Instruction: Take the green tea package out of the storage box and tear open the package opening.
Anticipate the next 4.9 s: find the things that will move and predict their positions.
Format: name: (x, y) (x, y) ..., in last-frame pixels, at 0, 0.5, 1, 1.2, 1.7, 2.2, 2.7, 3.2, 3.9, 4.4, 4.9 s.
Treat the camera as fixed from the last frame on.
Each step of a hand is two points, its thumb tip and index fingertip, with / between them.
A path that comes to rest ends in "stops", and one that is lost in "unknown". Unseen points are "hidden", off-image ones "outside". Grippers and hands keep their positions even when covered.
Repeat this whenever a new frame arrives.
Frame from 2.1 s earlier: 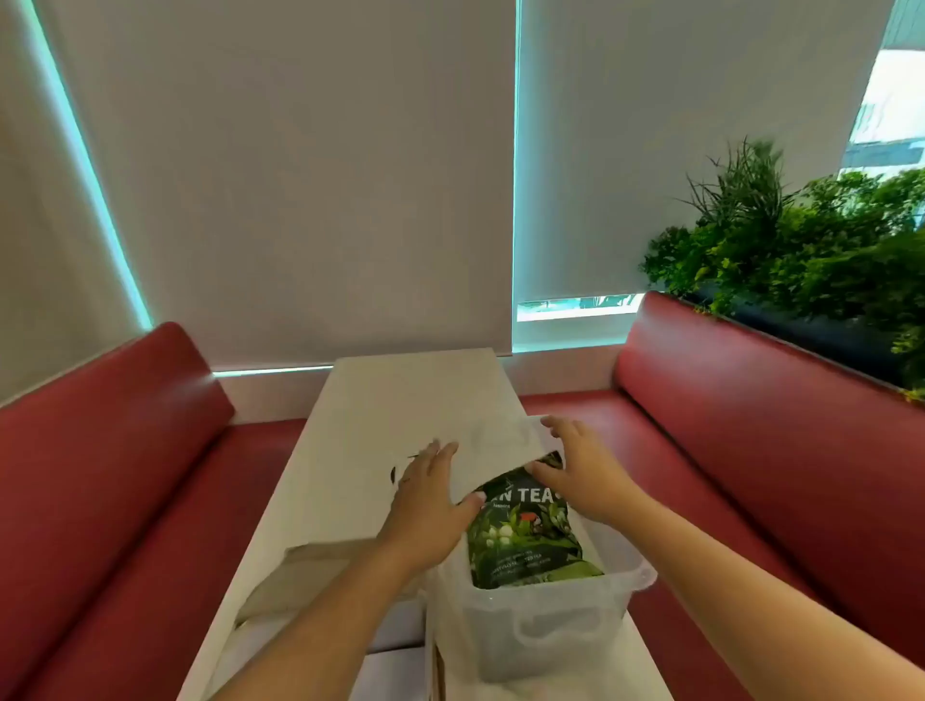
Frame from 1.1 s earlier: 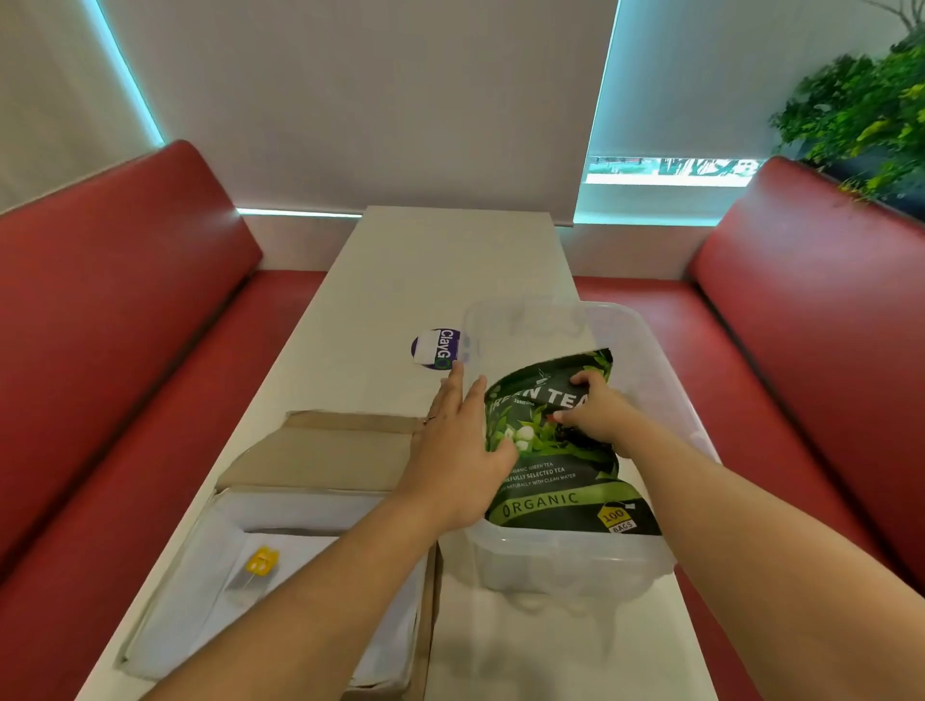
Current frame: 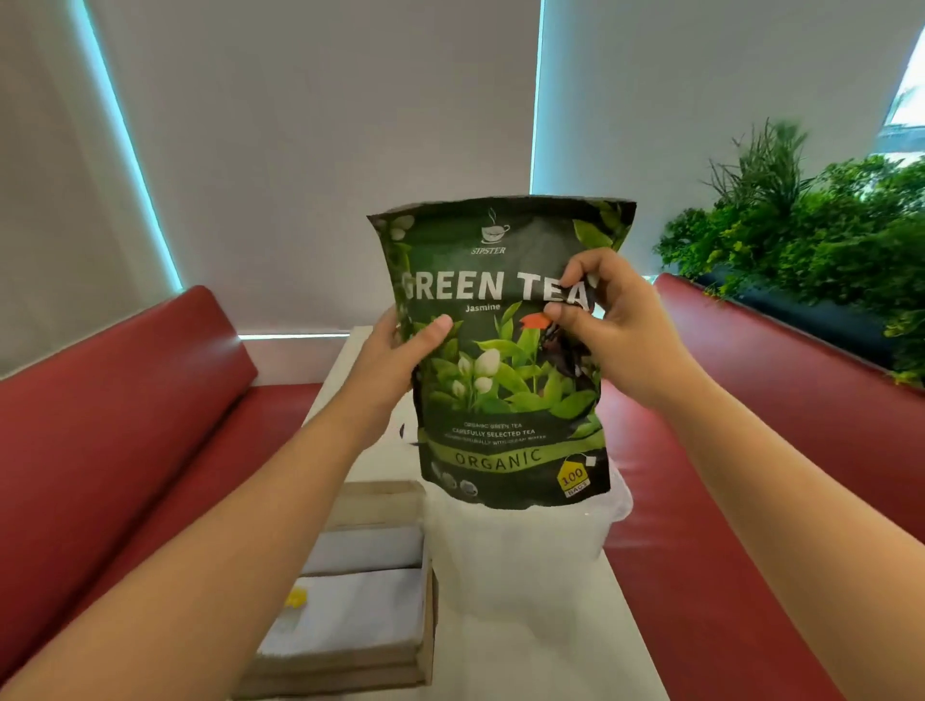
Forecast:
green tea pouch: (506, 354) (486, 618) (518, 687) (516, 687) (524, 689) (528, 684) (527, 684) (526, 679) (526, 699) (530, 636) (562, 699)
left hand: (449, 319)/(439, 300) (432, 582)/(432, 536) (494, 565)/(501, 550) (527, 532)/(527, 546) (544, 554)/(538, 566) (542, 543)/(539, 567) (550, 541)/(547, 574) (550, 551)/(550, 574) (537, 528)/(545, 569) (449, 513)/(432, 550) (534, 549)/(512, 571)
right hand: (547, 308)/(565, 286) (544, 553)/(552, 497) (528, 585)/(531, 563) (534, 543)/(526, 571) (539, 547)/(531, 571) (540, 542)/(533, 568) (541, 575)/(543, 587) (550, 563)/(548, 600) (537, 547)/(551, 602) (625, 536)/(651, 575) (550, 557)/(593, 592)

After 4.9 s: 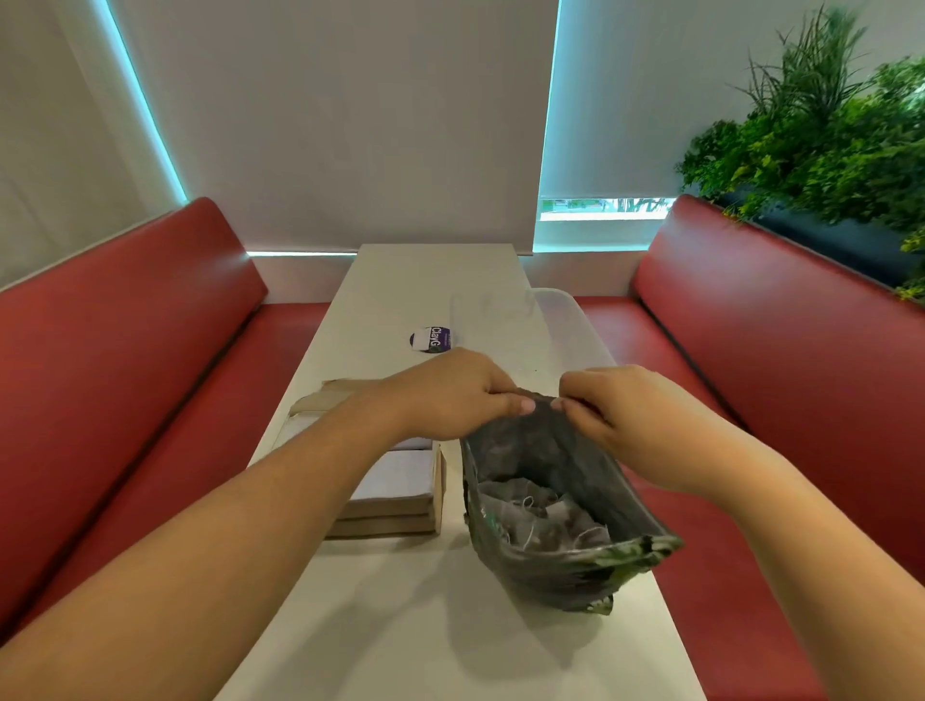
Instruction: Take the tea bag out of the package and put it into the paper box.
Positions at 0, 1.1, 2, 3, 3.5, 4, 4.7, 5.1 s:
green tea pouch: (552, 506) (343, 281) (342, 338) (355, 355) stops
bunch of pyramid tea bags: hidden hidden hidden (363, 384) (387, 422) (356, 465) stops
left hand: (535, 399)/(515, 421) (318, 165)/(282, 223) (317, 295)/(329, 298) (340, 316)/(337, 325) (339, 316)/(336, 324) (340, 318)/(338, 325) (347, 320)/(346, 328) (338, 316)/(340, 317)
right hand: (550, 398)/(585, 423) (404, 230)/(370, 184) (362, 337)/(351, 297) (365, 394)/(355, 379) (390, 464)/(377, 450) (364, 423)/(346, 380) (371, 403)/(361, 390) (369, 420)/(361, 414)

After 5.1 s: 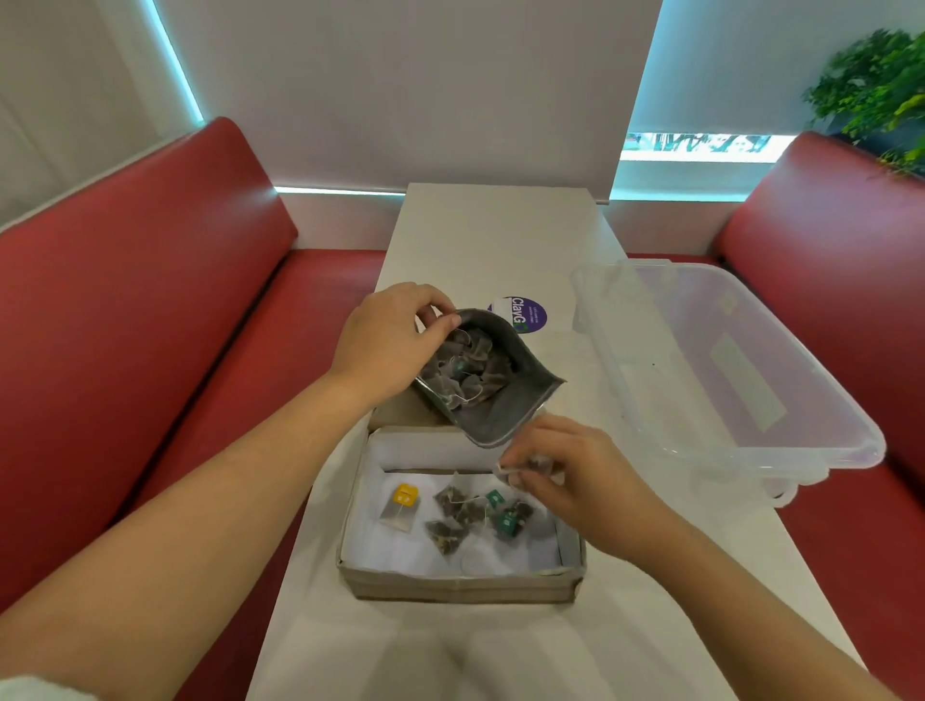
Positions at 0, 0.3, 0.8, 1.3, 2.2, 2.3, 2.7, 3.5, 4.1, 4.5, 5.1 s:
bunch of pyramid tea bags: (535, 467) (518, 486) (518, 486) (518, 486) (518, 486) (518, 486) (518, 486) (518, 486) (518, 486) (518, 486) hidden
bunch of pyramid tea bags: hidden hidden hidden (493, 434) (540, 550) (540, 550) (540, 550) hidden hidden hidden hidden
bunch of pyramid tea bags: hidden hidden hidden hidden hidden hidden hidden (500, 529) (498, 550) (498, 550) hidden
left hand: (457, 313)/(456, 312) (452, 321)/(441, 312) (442, 328)/(464, 333) (437, 317)/(453, 321) (452, 327)/(471, 326) (449, 322)/(467, 320) (452, 316)/(470, 314) (450, 322)/(467, 321) (459, 326)/(473, 324) (450, 321)/(465, 319) (453, 328)/(468, 326)
right hand: (511, 476)/(501, 468) (523, 488)/(511, 459) (446, 404)/(435, 390) (498, 439)/(477, 430) (462, 410)/(435, 348) (452, 402)/(431, 355) (472, 400)/(463, 395) (519, 527)/(493, 516) (458, 410)/(429, 374) (466, 403)/(458, 405) (494, 527)/(460, 518)

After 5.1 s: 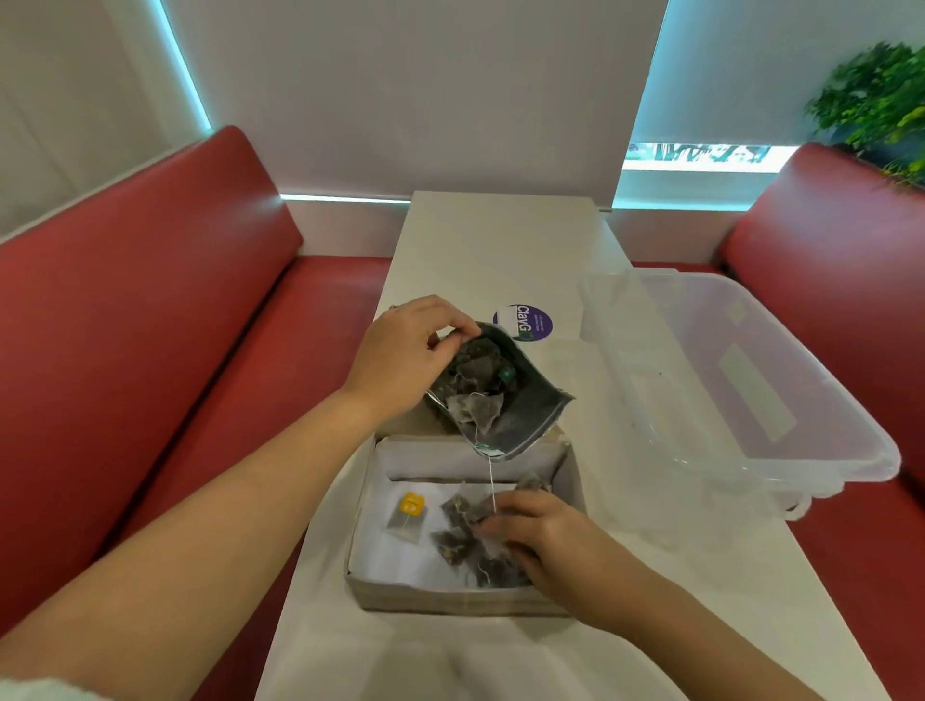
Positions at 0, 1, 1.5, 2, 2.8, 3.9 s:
green tea pouch: (496, 390) (496, 379) (499, 389) (503, 369) stops
bunch of pyramid tea bags: hidden (492, 439) (470, 512) hidden hidden hidden
bunch of pyramid tea bags: hidden hidden hidden hidden (515, 466) (470, 538)
left hand: (463, 336)/(479, 334) (471, 331)/(484, 330) (472, 337)/(484, 333) (473, 325)/(488, 318) stops
right hand: (505, 538)/(470, 528) (511, 458)/(494, 448) (508, 485)/(489, 473) (463, 402)/(447, 384) (507, 457)/(490, 451) (455, 393)/(454, 383)

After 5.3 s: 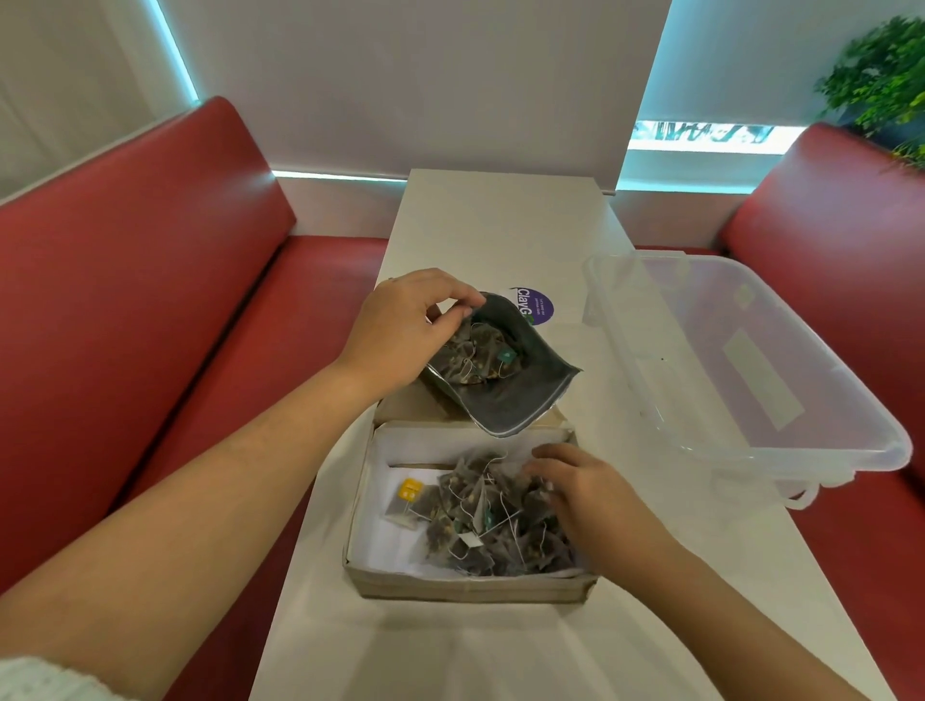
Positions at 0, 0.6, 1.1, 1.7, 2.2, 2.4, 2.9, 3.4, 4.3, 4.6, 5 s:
green tea pouch: (499, 364) (507, 361) (501, 349) (498, 364) (491, 368) (496, 368) (501, 353) (491, 345) (488, 358) (485, 356) (500, 352)
bunch of pyramid tea bags: hidden hidden hidden (450, 473) (393, 521) (392, 516) (392, 516) (392, 516) hidden hidden hidden
left hand: (468, 305)/(482, 297) (470, 315)/(493, 305) (471, 296)/(490, 288) (451, 328)/(481, 321) (427, 340)/(473, 303) (427, 342)/(477, 304) (425, 333)/(479, 293) (424, 327)/(477, 284) (417, 334)/(467, 290) (425, 338)/(471, 297) (435, 331)/(483, 287)
right hand: (552, 490)/(515, 459) (466, 383)/(449, 339) (468, 377)/(466, 366) (473, 474)/(448, 459) (447, 522)/(397, 513) (465, 507)/(435, 495) (445, 379)/(434, 355) (459, 383)/(459, 372) (450, 477)/(427, 467) (485, 399)/(465, 378) (442, 371)/(447, 369)

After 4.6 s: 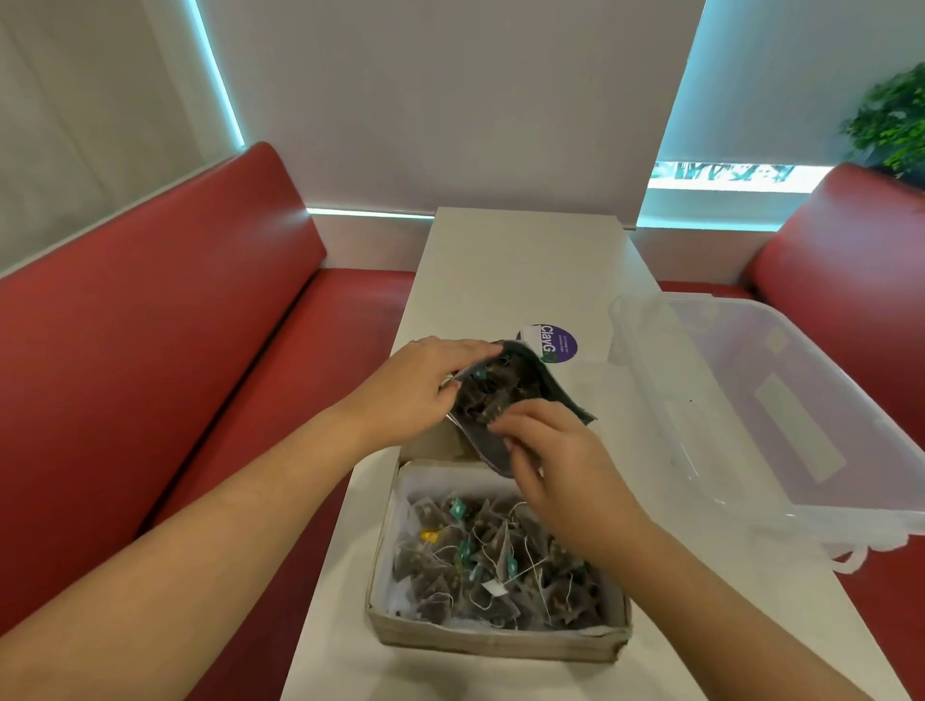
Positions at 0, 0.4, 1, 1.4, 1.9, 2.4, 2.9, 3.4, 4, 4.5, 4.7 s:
green tea pouch: (513, 397) (528, 394) (524, 383) (530, 394) (524, 399) (526, 390) (533, 400) (501, 394) (525, 412) (542, 401) (543, 401)
bunch of pyramid tea bags: hidden hidden (497, 411) (474, 495) (443, 519) (437, 517) hidden hidden hidden hidden hidden
bunch of pyramid tea bags: hidden hidden hidden hidden hidden hidden hidden (497, 421) (409, 591) stops
left hand: (454, 378)/(500, 339) (464, 372)/(512, 330) (462, 367)/(510, 326) (464, 369)/(511, 329) (459, 374)/(504, 333) (462, 376)/(507, 335) (462, 377)/(515, 337) (453, 377)/(505, 340) (456, 390)/(503, 352) (464, 379)/(518, 339) (468, 379)/(525, 341)
right hand: (513, 442)/(493, 420) (467, 408)/(471, 405) (518, 418)/(507, 417) (494, 531)/(477, 520) (476, 545)/(451, 522) (489, 451)/(477, 442) (474, 411)/(470, 397) (519, 420)/(504, 419) (477, 534)/(450, 513) (484, 420)/(475, 405) (475, 415)/(470, 403)

